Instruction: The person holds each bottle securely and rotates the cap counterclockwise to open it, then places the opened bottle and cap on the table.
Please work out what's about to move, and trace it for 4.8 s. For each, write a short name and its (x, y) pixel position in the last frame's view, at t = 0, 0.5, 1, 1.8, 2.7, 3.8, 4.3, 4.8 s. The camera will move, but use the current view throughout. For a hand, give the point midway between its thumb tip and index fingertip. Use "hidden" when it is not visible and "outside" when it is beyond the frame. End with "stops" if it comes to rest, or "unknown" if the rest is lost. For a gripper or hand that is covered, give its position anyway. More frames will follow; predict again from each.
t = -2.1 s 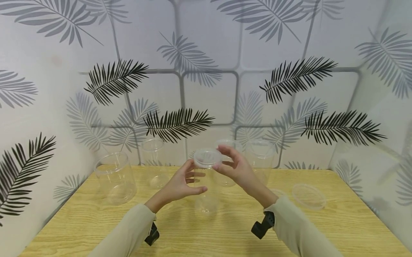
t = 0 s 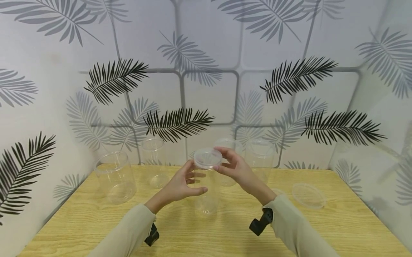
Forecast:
narrow clear plastic jar: (206, 188) (207, 189) (206, 188) (208, 189) (203, 185) (188, 164) stops
small clear screw lid: (208, 158) (208, 158) (207, 158) (210, 159) (223, 149) (249, 173) (250, 190) (253, 201)
left hand: (206, 170) (206, 171) (206, 170) (207, 172) (204, 170) (191, 155) stops
right hand: (214, 155) (215, 154) (214, 156) (213, 154) (226, 147) (245, 167) (246, 184) (248, 195)

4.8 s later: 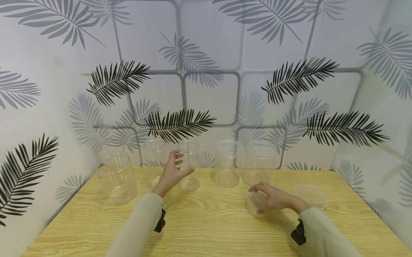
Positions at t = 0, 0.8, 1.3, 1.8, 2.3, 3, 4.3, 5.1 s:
left hand: (190, 156) (189, 156) (186, 151) (188, 143) (204, 145) (221, 158) stops
right hand: (250, 196) (251, 198) (247, 179) (244, 157) (241, 144) (236, 144) (234, 146) (233, 147)

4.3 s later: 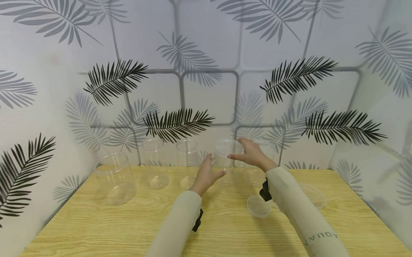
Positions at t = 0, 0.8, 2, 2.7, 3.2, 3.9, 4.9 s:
wide clear plastic jar: (225, 167) (225, 169) (228, 171) (228, 178) (226, 182) (225, 186) (224, 186)
wide clear screw lid: (227, 147) (228, 149) (230, 149) (230, 154) (229, 157) (227, 161) (226, 159)
left hand: (218, 159) (220, 159) (222, 160) (220, 165) (222, 167) stops
right hand: (232, 146) (232, 146) (236, 147) (235, 152) (233, 155) stops

